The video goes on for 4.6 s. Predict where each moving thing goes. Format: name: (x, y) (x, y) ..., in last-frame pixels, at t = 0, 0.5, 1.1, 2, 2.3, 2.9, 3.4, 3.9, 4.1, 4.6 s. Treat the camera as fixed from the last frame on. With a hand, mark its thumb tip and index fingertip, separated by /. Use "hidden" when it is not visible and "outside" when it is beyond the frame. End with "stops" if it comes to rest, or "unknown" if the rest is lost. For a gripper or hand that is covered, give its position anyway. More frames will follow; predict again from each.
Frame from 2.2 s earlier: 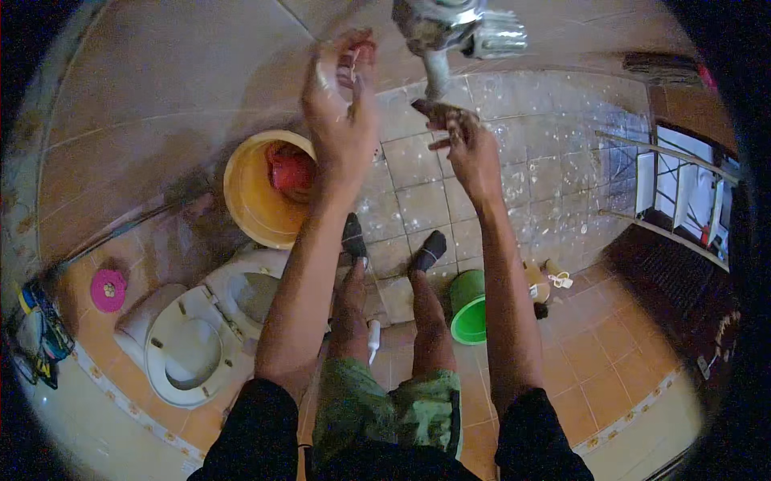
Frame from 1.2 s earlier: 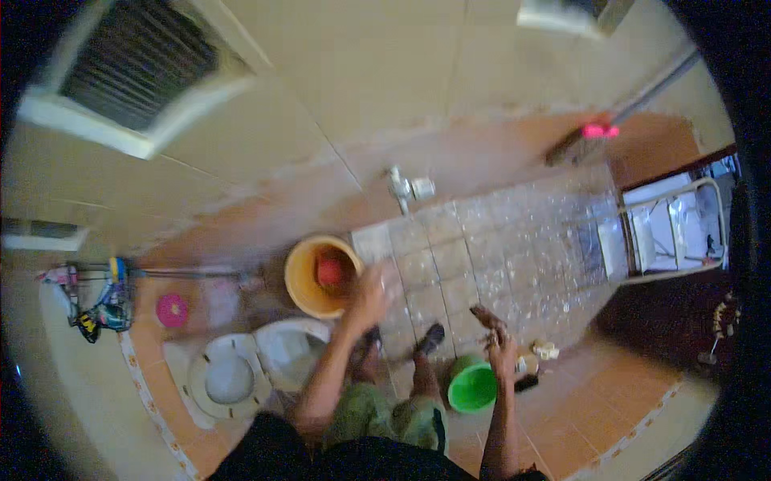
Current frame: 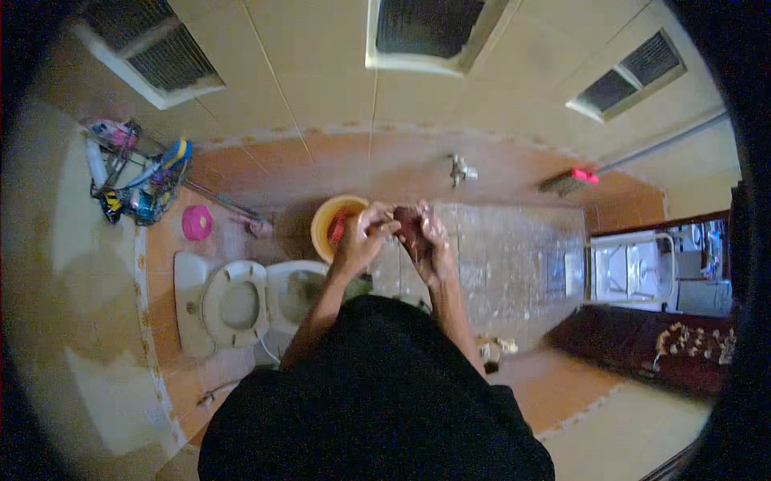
small brown scouring pad: (410, 231) (400, 246) (407, 236) (464, 187) (486, 74) hidden hidden hidden outside outside
right hand: (423, 222)/(417, 202) (407, 251)/(394, 228) (412, 239)/(411, 219) (465, 182)/(465, 169) (483, 74)/(479, 51) outside outside outside outside outside

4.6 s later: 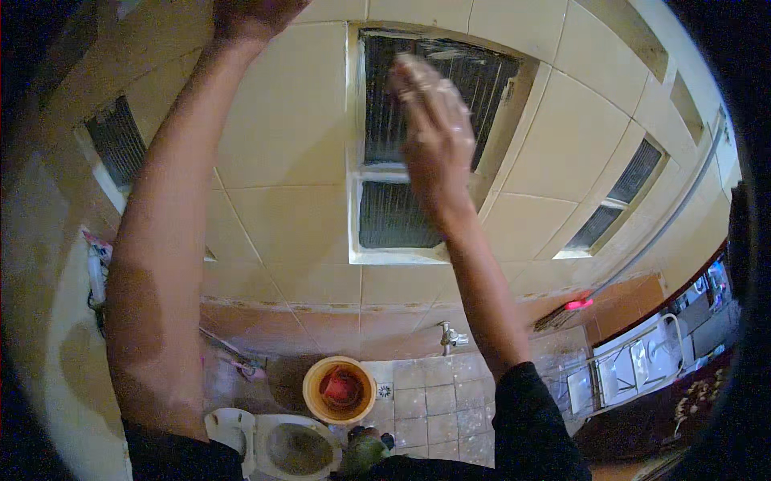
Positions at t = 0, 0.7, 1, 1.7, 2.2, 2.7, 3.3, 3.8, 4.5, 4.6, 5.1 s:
small brown scouring pad: (394, 81) (416, 80) (426, 78) (392, 86) (391, 79) (386, 81) (380, 84) (378, 86) (439, 138) (434, 135) (428, 139)
right hand: (412, 105)/(400, 73) (440, 115)/(418, 74) (452, 110)/(431, 65) (425, 117)/(393, 71) (422, 109)/(396, 66) (436, 99)/(434, 57) (413, 119)/(381, 70) (393, 119)/(380, 84) (459, 137)/(504, 74) (456, 134)/(505, 71) (398, 145)/(391, 62)

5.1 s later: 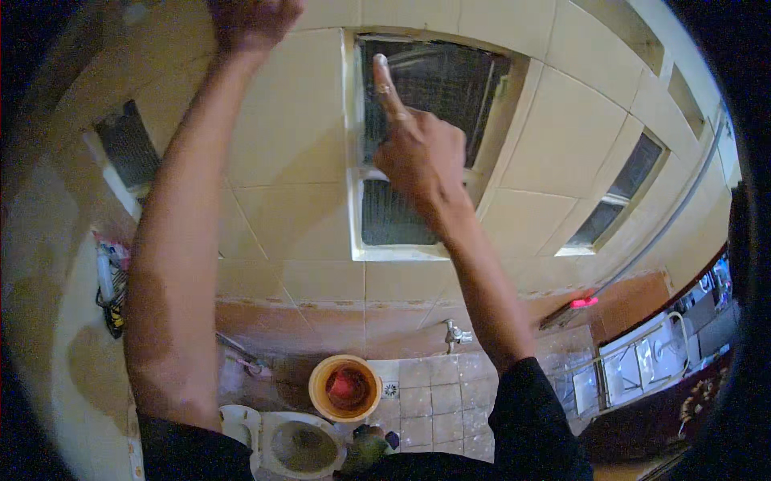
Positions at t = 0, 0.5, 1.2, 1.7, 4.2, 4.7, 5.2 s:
small brown scouring pad: (426, 137) (420, 142) hidden hidden (472, 405) (455, 420) (464, 390)
right hand: (398, 143)/(387, 64) (428, 144)/(431, 75) (408, 151)/(375, 75) (388, 140)/(369, 64) (469, 391)/(458, 381) (461, 396)/(451, 401) (454, 381)/(455, 373)

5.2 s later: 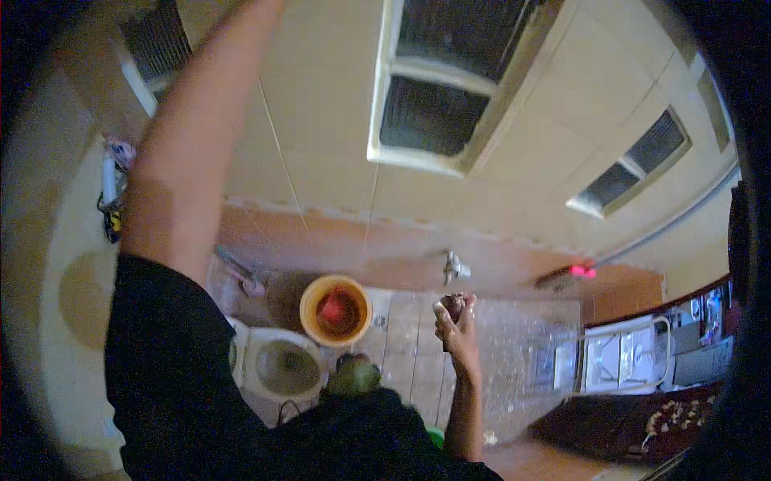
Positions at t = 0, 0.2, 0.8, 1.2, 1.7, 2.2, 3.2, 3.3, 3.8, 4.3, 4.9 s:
small brown scouring pad: (452, 313) (457, 243) outside outside outside outside outside outside outside outside outside
right hand: (443, 300)/(445, 293) (443, 247)/(450, 232) outside outside (446, 2)/outside outside outside (437, 1)/outside outside outside outside

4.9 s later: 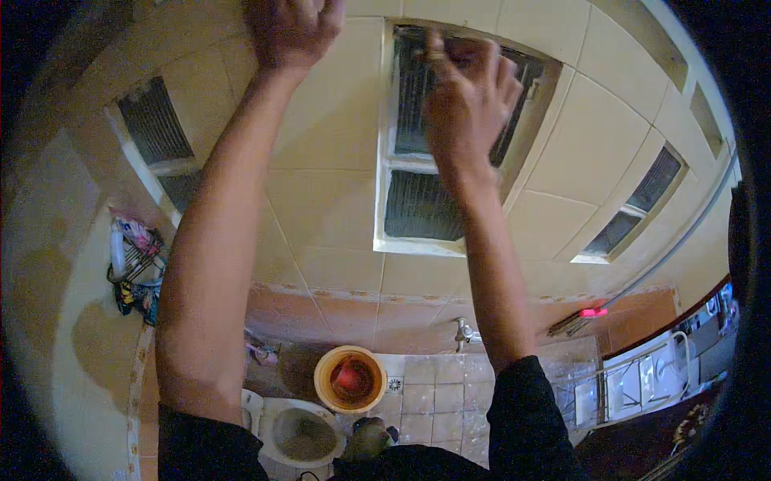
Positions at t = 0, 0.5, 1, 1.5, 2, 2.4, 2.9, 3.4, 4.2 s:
small brown scouring pad: (455, 52) (439, 51) (477, 64) (518, 82) (530, 81) (540, 88) (474, 72) (424, 90) (430, 45)
right hand: (454, 71)/(422, 35) (446, 76)/(418, 37) (482, 84)/(461, 42) (499, 92)/(489, 51) (511, 97)/(504, 54) (518, 100)/(520, 61) (463, 94)/(451, 55) (419, 99)/(395, 72) (434, 73)/(394, 37)

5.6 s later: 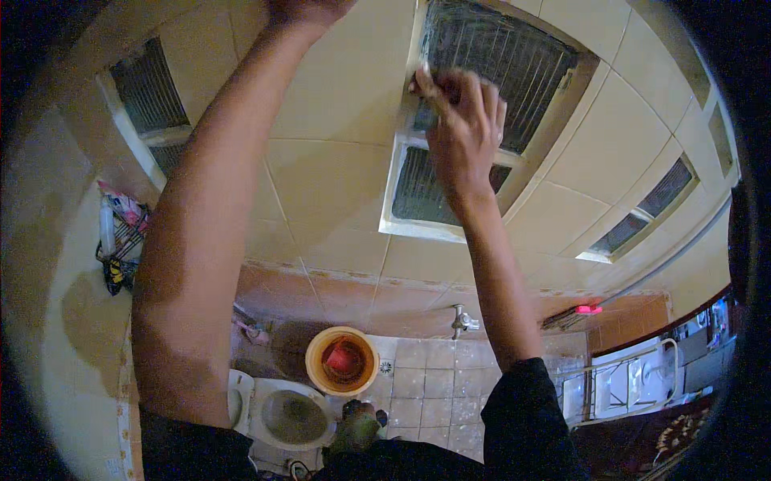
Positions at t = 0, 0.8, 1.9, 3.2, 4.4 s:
small brown scouring pad: (440, 83) (452, 61) (446, 69) (437, 66) (458, 18)
right hand: (437, 100)/(420, 69) (447, 85)/(420, 58) (450, 91)/(421, 61) (452, 96)/(419, 59) (447, 55)/(428, 24)

